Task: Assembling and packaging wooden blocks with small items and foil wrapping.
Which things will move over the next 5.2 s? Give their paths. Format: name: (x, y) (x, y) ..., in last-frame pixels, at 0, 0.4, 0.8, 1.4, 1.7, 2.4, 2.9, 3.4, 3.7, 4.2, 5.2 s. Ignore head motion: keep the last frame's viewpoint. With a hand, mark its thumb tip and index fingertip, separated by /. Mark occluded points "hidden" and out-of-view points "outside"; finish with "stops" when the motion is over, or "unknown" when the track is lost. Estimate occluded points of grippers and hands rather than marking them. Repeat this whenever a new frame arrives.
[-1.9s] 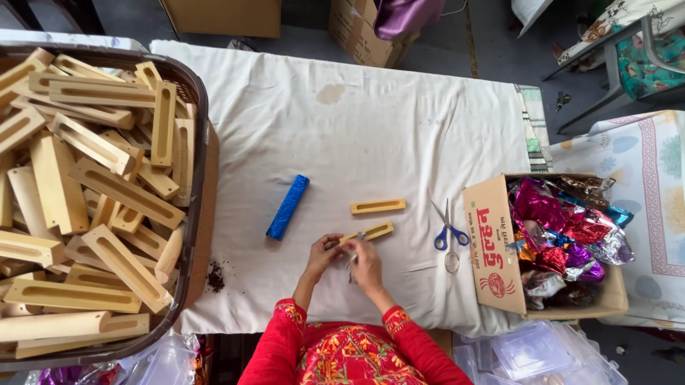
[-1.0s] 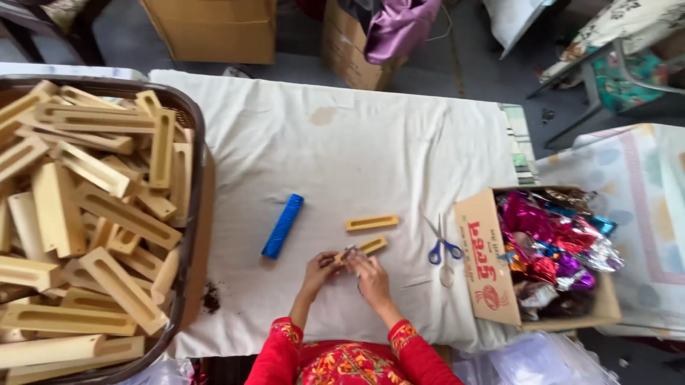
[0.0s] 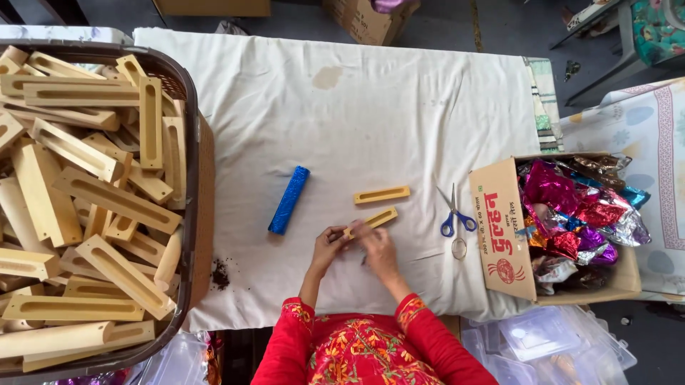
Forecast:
crumpled silver foil wad: (360, 235) (351, 227) (353, 229) (377, 230) (360, 251) (400, 241) (361, 240) (372, 235) (381, 229) (381, 230) (401, 219)
left hand: (346, 235)/(347, 228) (346, 236)/(346, 229) (346, 236)/(347, 229) (346, 238)/(346, 230) (348, 238)/(347, 231) (349, 245)/(346, 234) stops
right hand: (371, 244)/(357, 223) (365, 245)/(349, 225) (362, 250)/(350, 230) (383, 238)/(375, 228) (367, 238)/(369, 228) (399, 257)/(402, 233) (375, 249)/(358, 235) (384, 245)/(369, 225) (386, 241)/(379, 225) (386, 245)/(378, 224) (405, 232)/(401, 210)

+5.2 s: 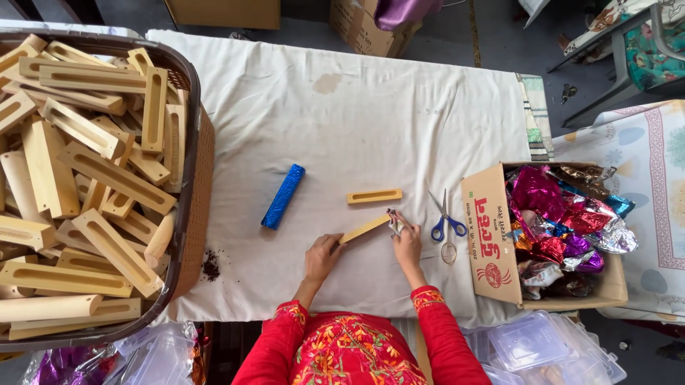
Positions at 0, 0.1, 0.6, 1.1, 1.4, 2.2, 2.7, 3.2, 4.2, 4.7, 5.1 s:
crumpled silver foil wad: (394, 222) (397, 224) (394, 243) (358, 235) (369, 229) (372, 236) (366, 234) (355, 237) (344, 239) (345, 239) (376, 224)
left hand: (343, 245)/(340, 234) (344, 245)/(340, 235) (336, 238)/(327, 224) (346, 250)/(345, 236) stops
right hand: (397, 235)/(394, 213) (397, 238)/(396, 217) (393, 251)/(395, 239) (371, 246)/(359, 229) (374, 240)/(365, 222) (382, 246)/(372, 232) (377, 248)/(365, 234) (371, 250)/(358, 235) (360, 255)/(346, 240) (357, 257)/(346, 240) (377, 239)/(369, 221)

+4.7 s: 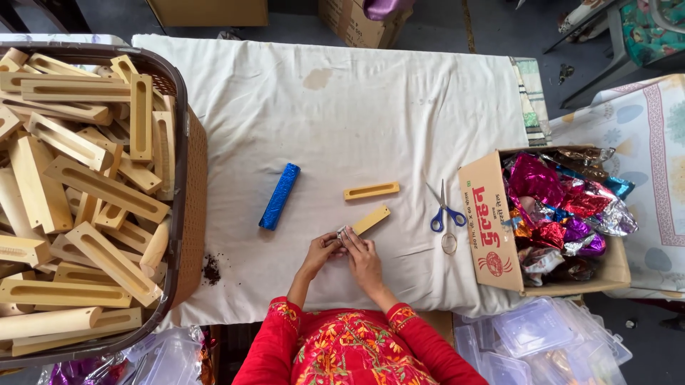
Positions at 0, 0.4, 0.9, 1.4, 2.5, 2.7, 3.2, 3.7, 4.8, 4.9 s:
slotted wooden block: (366, 224) (365, 225) (363, 226) (363, 225) (365, 223) (364, 226) (352, 228) (358, 227) (364, 228) (367, 228)
crumpled silver foil wad: (344, 233) (374, 216) (384, 213) (384, 220) (365, 233) (384, 225) (373, 225) (380, 224) stops
right hand: (357, 250)/(345, 234) (376, 231)/(367, 214) (386, 227)/(381, 210) (388, 236)/(380, 218) (378, 247)/(361, 227) (390, 230)/(383, 209) (381, 235)/(369, 217) (388, 233)/(378, 217) (380, 237)/(375, 225) (383, 234)/(379, 223)

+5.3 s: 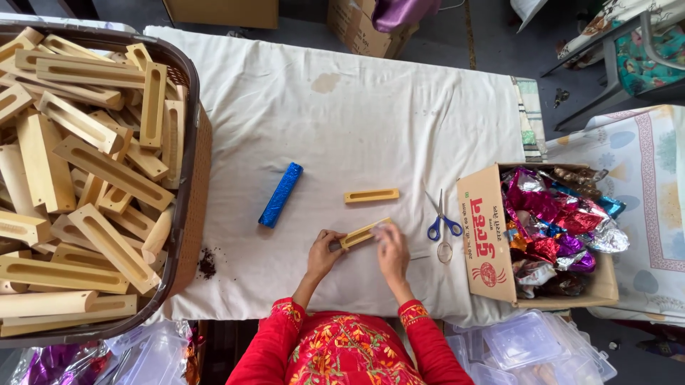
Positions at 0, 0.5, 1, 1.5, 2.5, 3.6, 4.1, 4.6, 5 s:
crumpled silver foil wad: (378, 232) (383, 223) (382, 224) (365, 223) (343, 242) (369, 232) (379, 229) (354, 240) (386, 216)
left hand: (346, 250)/(345, 235) (348, 250)/(345, 234) (347, 249)/(344, 234) (334, 232)/(341, 244) (337, 235)/(342, 247) (344, 253)/(341, 240) (348, 254)/(342, 244) (340, 245)/(338, 234) (340, 248)/(342, 237)
right hand: (380, 244)/(380, 230) (387, 242)/(377, 218) (387, 241)/(378, 220) (373, 242)/(360, 220) (356, 261)/(343, 239) (369, 239)/(366, 228) (379, 234)/(377, 224) (368, 250)/(355, 228) (384, 234)/(382, 211)

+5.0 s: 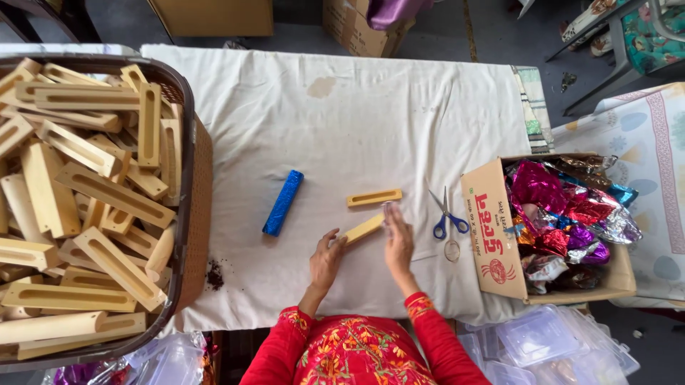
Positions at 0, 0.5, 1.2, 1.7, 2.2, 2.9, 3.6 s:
slotted wooden block: (363, 229) (368, 230) (363, 230) (365, 234) (369, 237) (354, 240) (311, 199)
crumpled silver foil wad: (387, 215) (373, 226) (385, 223) (386, 220) (375, 241) (407, 239) (410, 241)
left hand: (343, 249)/(344, 238) (348, 249)/(343, 234) (345, 249)/(339, 237) (350, 251)/(345, 242) (347, 253)/(341, 241) (332, 257)/(327, 245) (342, 224)/(344, 209)
right hand: (387, 232)/(383, 211) (376, 245)/(368, 220) (385, 235)/(383, 215) (393, 237)/(384, 213) (377, 246)/(374, 233) (407, 247)/(407, 230) (405, 245)/(410, 229)

